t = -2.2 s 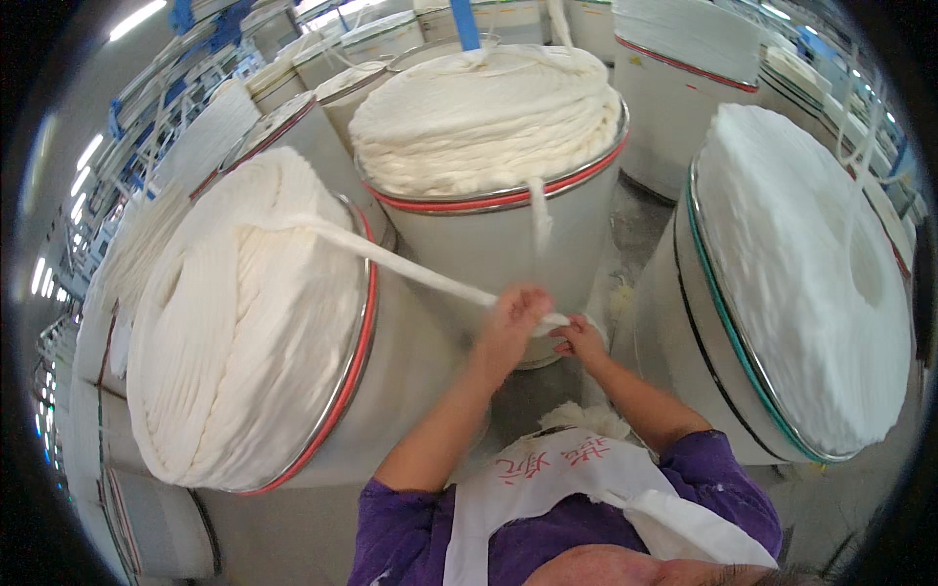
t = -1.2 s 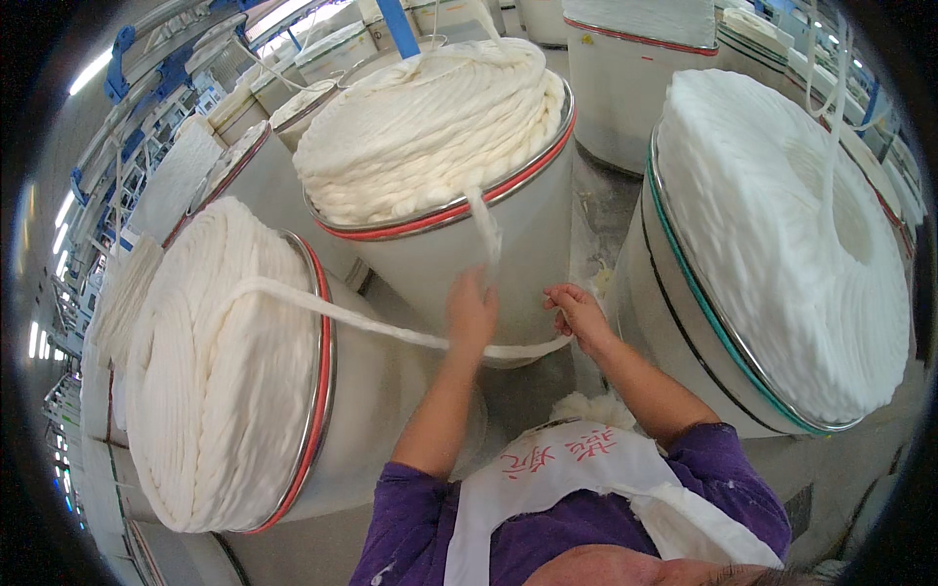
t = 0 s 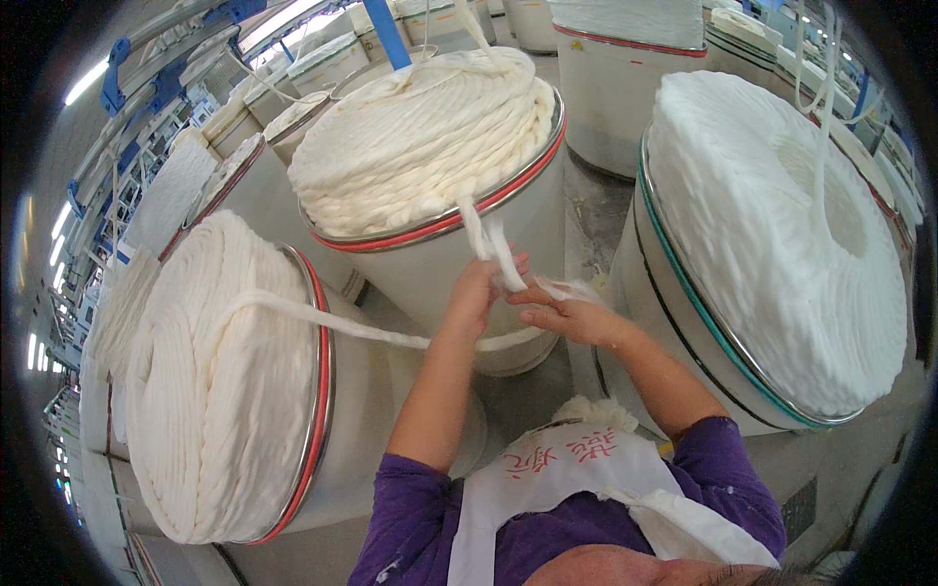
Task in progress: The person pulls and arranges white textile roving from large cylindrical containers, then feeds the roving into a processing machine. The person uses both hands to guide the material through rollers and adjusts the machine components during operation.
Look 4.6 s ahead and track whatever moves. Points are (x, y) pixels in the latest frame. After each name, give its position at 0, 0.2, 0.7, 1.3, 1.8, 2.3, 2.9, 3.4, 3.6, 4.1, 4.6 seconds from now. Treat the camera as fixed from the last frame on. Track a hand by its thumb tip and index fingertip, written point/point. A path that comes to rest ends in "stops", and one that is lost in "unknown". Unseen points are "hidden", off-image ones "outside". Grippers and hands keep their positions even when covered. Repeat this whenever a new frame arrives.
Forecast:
long white roving strand: (399, 338) (396, 351) (391, 357) (395, 356) (395, 345) (394, 365) (504, 348) (362, 350) (373, 343) (375, 355) (389, 357)
left hand: (496, 258)/(510, 248) (489, 248)/(511, 243) (495, 239)/(510, 233) (499, 232)/(520, 227) (510, 231)/(528, 226) (500, 239)/(511, 232) (478, 230)/(484, 246) (490, 242)/(493, 243) (498, 241)/(499, 252) (495, 239)/(488, 249) (492, 238)/(489, 242)
right hand: (523, 320)/(512, 302) (524, 329)/(517, 306) (534, 268)/(542, 255) (519, 262)/(520, 249) (526, 256)/(529, 245) (496, 262)/(499, 260) (486, 247)/(489, 248) (497, 252)/(497, 251) (511, 249)/(510, 245) (506, 256)/(504, 247) (506, 247)/(505, 245)

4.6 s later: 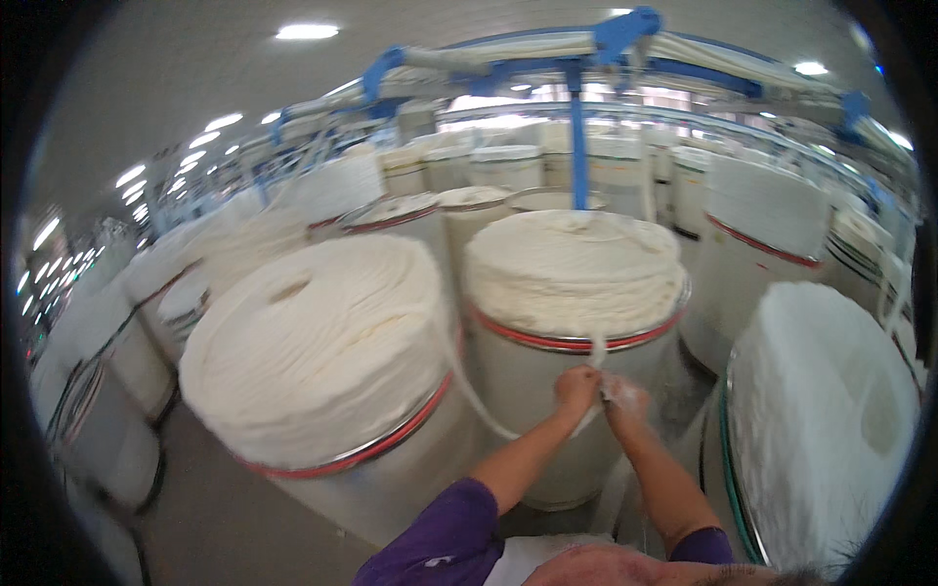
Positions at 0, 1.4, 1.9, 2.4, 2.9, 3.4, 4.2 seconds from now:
full roving can with red rim: (337, 381) (358, 375) (372, 383) hidden hidden hidden hidden
long white roving strand: (484, 415) (505, 403) (505, 403) hidden hidden hidden hidden
left hand: (593, 376)/(589, 379) (447, 403)/(427, 403) (458, 455)/(444, 457) outside unknown
right hand: (602, 387)/(602, 385) (583, 527)/(583, 510) (563, 539)/(563, 529) outside unknown

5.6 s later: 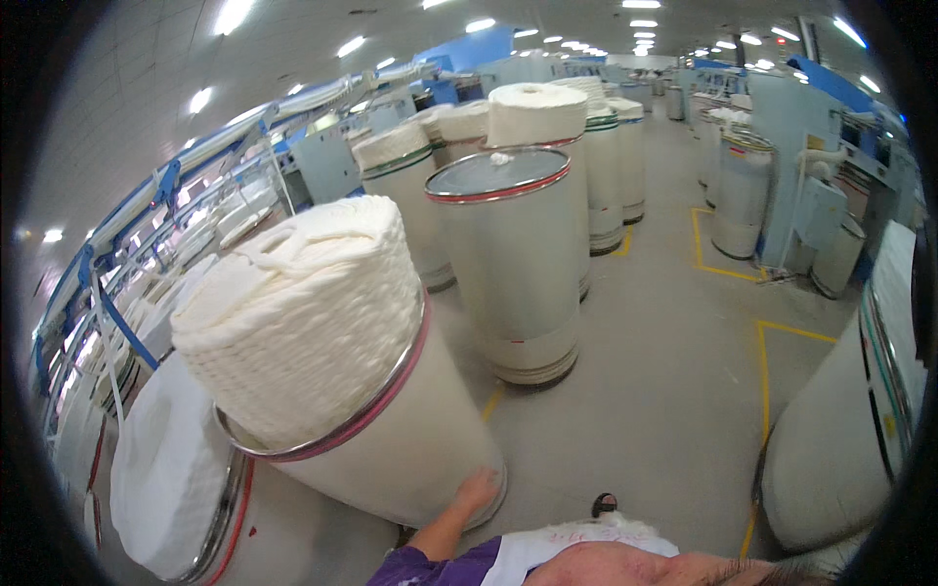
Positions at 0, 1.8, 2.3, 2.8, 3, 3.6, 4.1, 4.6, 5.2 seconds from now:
empty can with red rim and metal top: (510, 264) (548, 178) (569, 183) (582, 183) (588, 189) (603, 183) (627, 167) (658, 165) (677, 138)
left hand: (497, 489)/(496, 475) (376, 105)/(369, 103) unknown
right hand: (689, 565)/(692, 568) (533, 169)/(543, 163) (551, 180)/(569, 167) (575, 177)/(591, 177) (594, 181)/(609, 174) (600, 173)/(607, 169) (617, 169)/(622, 163) (659, 158)/(663, 152) (683, 140)/(685, 134)

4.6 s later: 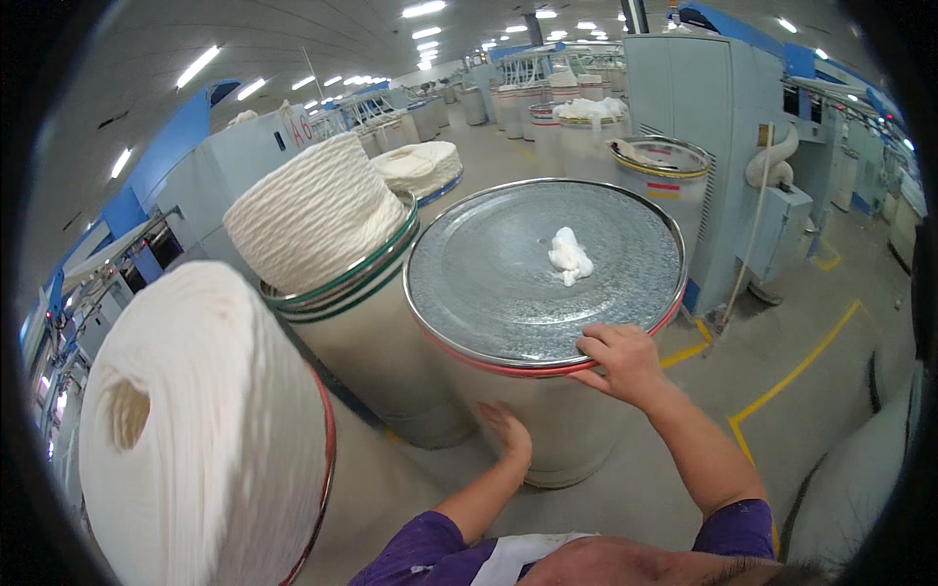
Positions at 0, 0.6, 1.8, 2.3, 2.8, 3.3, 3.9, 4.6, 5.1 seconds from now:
empty can with red rim and metal top: (545, 330) (550, 192) (503, 135) (491, 126) (492, 118) (503, 109) (525, 109) (587, 136) (587, 136)
left hand: (495, 400)/(477, 400) (519, 201)/(512, 196) (471, 140)/(471, 137) (492, 124)/(487, 121) (491, 122)/(486, 117) (495, 117)/(491, 107) (473, 157)/(471, 158) (459, 106)/(458, 105) (453, 94)/(452, 96)
right hand: (577, 375)/(586, 348) (572, 206)/(571, 189) (502, 141)/(502, 131) (509, 117)/(511, 114) (500, 115)/(502, 112) (502, 114)/(504, 110) (535, 105)/(536, 100) (515, 137)/(519, 136) (471, 128)/(471, 128)

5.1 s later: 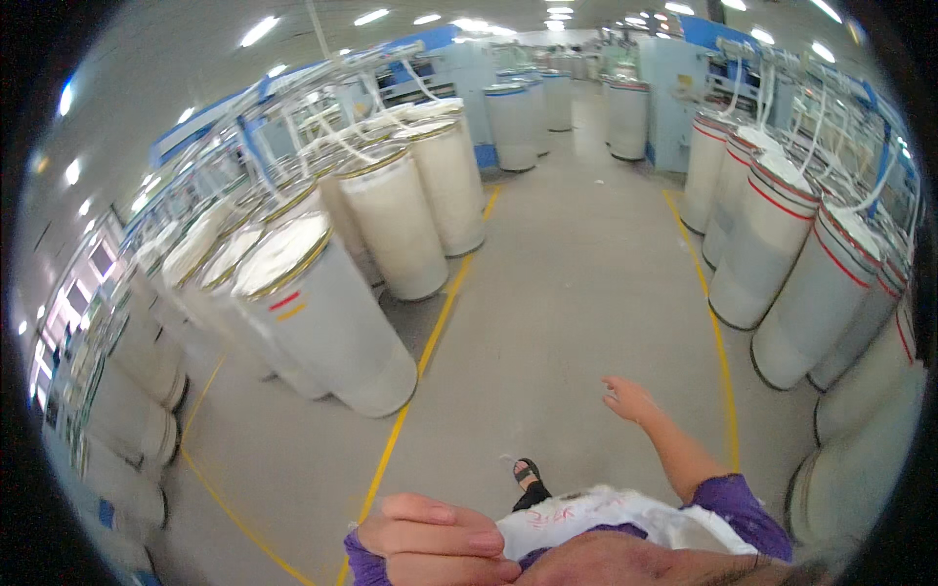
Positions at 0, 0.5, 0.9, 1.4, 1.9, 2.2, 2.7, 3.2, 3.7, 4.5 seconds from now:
partly filled roving can with yellow rim: (393, 223) (393, 223) (393, 223) (393, 223) (393, 223) (393, 223) (393, 223) (393, 223) (377, 213) (323, 237)
left hand: outside (463, 159)/(475, 150) (417, 102)/(425, 103) (350, 82)/(348, 84) (315, 57)/(302, 59) (301, 55)/(291, 57) (309, 52)/(295, 52) (343, 101)/(333, 94) (390, 194)/(384, 207) (457, 313)/(462, 319)
right hand: (611, 405)/(611, 385) (623, 387)/(631, 387) (513, 235)/(517, 235) (517, 228)/(522, 232) (507, 204)/(511, 209) (492, 211)/(494, 214) (494, 213)/(496, 217) (439, 177)/(438, 179) (410, 157)/(410, 157) (415, 279)/(417, 282)

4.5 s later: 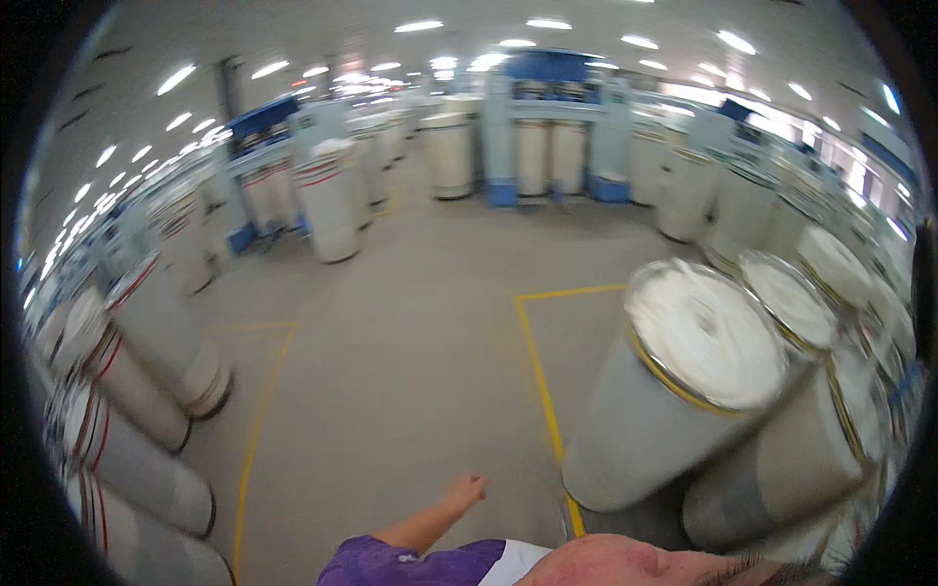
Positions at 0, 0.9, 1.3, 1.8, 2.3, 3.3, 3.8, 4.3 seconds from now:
left hand: (488, 481)/(487, 486) (371, 382)/(372, 389) (316, 348)/(307, 346) (321, 412)/(324, 419) (248, 301)/(247, 306) (229, 263)/(228, 266) (235, 249)/(234, 252) (233, 219)/(232, 219)
right hand: (634, 560)/(631, 562) (465, 350)/(467, 349) (419, 326)/(424, 328) (329, 301)/(331, 306) (314, 276)/(318, 280) (267, 232)/(267, 235) (267, 231)/(268, 234) (276, 191)/(279, 190)

